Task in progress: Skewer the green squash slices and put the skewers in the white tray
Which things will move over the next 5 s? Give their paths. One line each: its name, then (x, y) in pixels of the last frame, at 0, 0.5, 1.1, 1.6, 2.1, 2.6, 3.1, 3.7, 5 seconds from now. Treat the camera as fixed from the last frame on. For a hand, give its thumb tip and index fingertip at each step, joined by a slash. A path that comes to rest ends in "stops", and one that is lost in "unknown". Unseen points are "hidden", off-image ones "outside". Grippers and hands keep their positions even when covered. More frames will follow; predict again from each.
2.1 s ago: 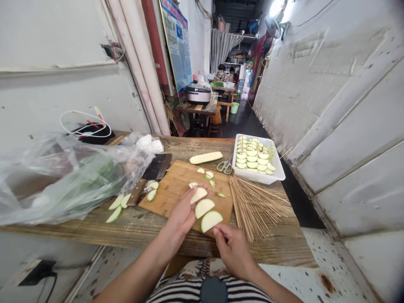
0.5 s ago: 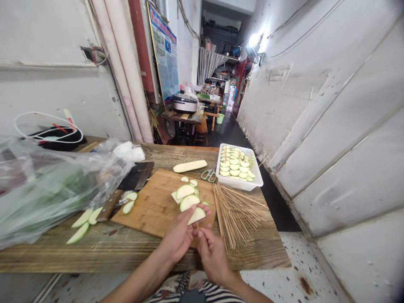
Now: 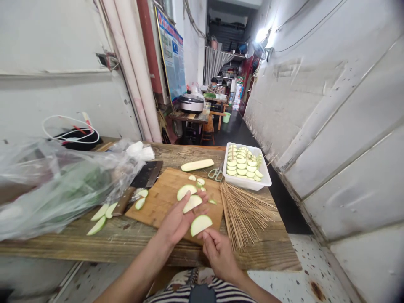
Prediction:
bamboo skewer with squash slices: (194, 208) (200, 211) (194, 216) (201, 213) (218, 211) (217, 213) (200, 224) stops
half-moon green squash slice: hidden hidden hidden hidden (187, 195) (188, 192) (180, 191) (179, 192) (182, 192)
left hand: (193, 194)/(199, 192) (202, 201)/(205, 200) (184, 189)/(188, 189) (179, 189)/(188, 189) (190, 202)/(189, 191) (192, 196)/(192, 185) (174, 187)/(184, 184) (174, 189)/(183, 186) (178, 190)/(187, 186)
right hand: (204, 232)/(199, 244) (205, 231)/(199, 241) (203, 236)/(197, 248) (212, 232)/(206, 241) (225, 231)/(220, 239) (224, 233)/(219, 241) (213, 243)/(209, 253) stops

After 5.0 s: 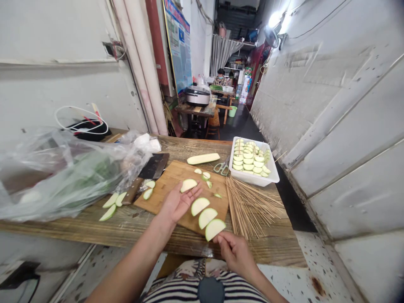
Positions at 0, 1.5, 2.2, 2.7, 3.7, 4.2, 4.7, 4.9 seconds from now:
half-moon green squash slice: (189, 185) (193, 187) (186, 184) (186, 185) (191, 187) (194, 189) stops
left hand: (184, 182)/(193, 179) (189, 182)/(194, 181) (182, 181)/(185, 179) (183, 181)/(185, 179) (188, 183)/(191, 181) (192, 184)/(195, 183) (194, 186)/(199, 185) (195, 186)/(199, 185)

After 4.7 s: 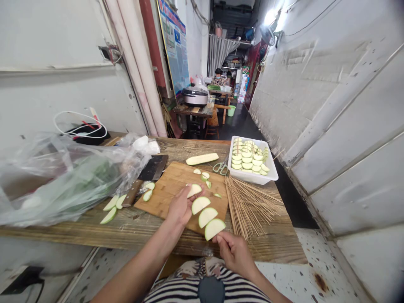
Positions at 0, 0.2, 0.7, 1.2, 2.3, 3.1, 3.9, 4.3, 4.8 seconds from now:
bamboo skewer with squash slices: (208, 216) (208, 217) (208, 216) (207, 215) (252, 167) (245, 153) stops
half-moon green squash slice: (194, 190) (194, 191) (195, 191) (196, 191) (245, 154) (243, 147) hidden hidden hidden
half-moon green squash slice: hidden hidden hidden hidden (191, 188) (191, 188) (194, 190) (193, 186) (170, 190)
left hand: (193, 186)/(197, 185) (193, 186)/(198, 185) (194, 186)/(200, 185) (195, 186)/(201, 185) (174, 196)/(176, 195) (177, 199)/(177, 198) (195, 194)/(197, 184) (197, 194)/(202, 185) (168, 187)/(173, 182)
right hand: (219, 237)/(214, 248) (219, 237)/(214, 249) (218, 236)/(214, 247) (218, 235)/(214, 245) (257, 183)/(252, 188) (247, 159)/(250, 158) (247, 203)/(249, 204) (255, 202)/(253, 207) (218, 216)/(212, 216)

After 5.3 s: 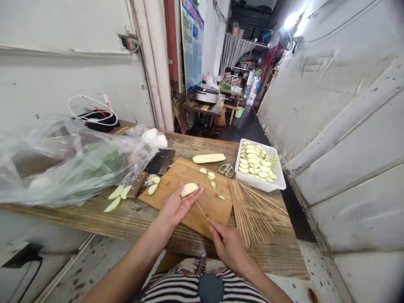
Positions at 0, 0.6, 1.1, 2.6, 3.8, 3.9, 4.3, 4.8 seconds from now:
half-moon green squash slice: (189, 189) (192, 189) (193, 190) (203, 191) (205, 191) stops
left hand: (184, 184)/(192, 182) (187, 183)/(195, 182) (188, 184)/(195, 182) (201, 186)/(205, 184) (202, 186)/(207, 185) (202, 186)/(207, 185) (202, 187)/(207, 186) (204, 189)/(207, 188)
right hand: (212, 229)/(202, 220) (214, 229)/(204, 219) (214, 230)/(205, 220) (215, 222)/(205, 220) (210, 216)/(201, 217) stops

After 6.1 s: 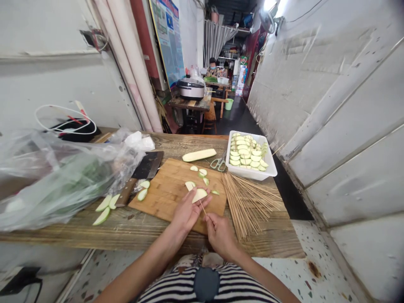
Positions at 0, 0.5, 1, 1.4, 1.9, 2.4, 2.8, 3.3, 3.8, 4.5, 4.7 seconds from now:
thin bamboo skewer: (204, 210) (211, 211) (214, 202) (211, 204) (201, 210) (201, 211) (202, 210) (201, 206) stops
half-moon green squash slice: (199, 195) (211, 204) (215, 206) (212, 210) (204, 217) (205, 217) (205, 217) (203, 213) stops
left hand: (198, 189)/(201, 188) (210, 198)/(216, 198) (192, 193)/(193, 180) (196, 196)/(194, 189) (185, 187)/(188, 185) (186, 187)/(188, 184) (188, 188)/(190, 185) (189, 185)/(191, 183) (187, 183)/(194, 178) (191, 184)/(198, 181) (191, 184)/(199, 182)
right hand: (208, 218)/(202, 226) (211, 212)/(205, 219) (218, 213)/(212, 219) (217, 218)/(211, 224) (210, 225)/(204, 233) (210, 225)/(204, 232) (210, 225)/(204, 232) (208, 221)/(201, 228) (207, 220)/(202, 229) (210, 223)/(203, 232) (210, 223)/(203, 231)

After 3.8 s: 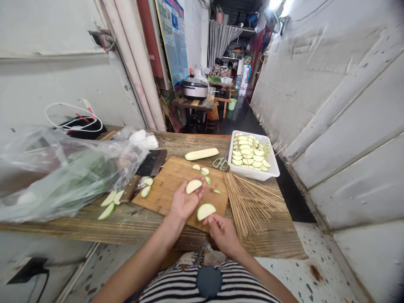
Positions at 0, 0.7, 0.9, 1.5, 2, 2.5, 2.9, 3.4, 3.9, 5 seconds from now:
thin bamboo skewer: (203, 205) (204, 205) (205, 204) (206, 205) (208, 204) (208, 203) (207, 205) (240, 192) (251, 190) (248, 191)
half-moon green squash slice: (206, 211) (207, 213) (207, 212) (208, 213) (210, 210) (210, 209) (209, 211) (240, 195) (252, 193) (250, 194)
half-moon green squash slice: (194, 186) (198, 188) (198, 188) (200, 189) (204, 192) (204, 192) (203, 193) (237, 186) (249, 185) (246, 187)
cleaver with wooden handle: (148, 167) (148, 167) (148, 167) (148, 167) (148, 167) (148, 167) (148, 167) (148, 167) (145, 166) (149, 148)
left hand: (189, 180)/(196, 176) (193, 182)/(201, 179) (194, 182)/(201, 180) (198, 184)/(203, 183) (201, 187)/(206, 186) (199, 185)/(207, 185) (200, 186)/(206, 186) (187, 195)/(190, 191) (136, 197)/(136, 194) (145, 174)/(146, 175)
right hand: (209, 218)/(203, 227) (211, 221)/(205, 229) (212, 220)/(205, 228) (212, 222)/(205, 229) (213, 219)/(206, 227) (213, 217)/(207, 224) (213, 219)/(206, 227) (241, 202)/(237, 206) (256, 199)/(257, 201) (223, 210)/(222, 211)

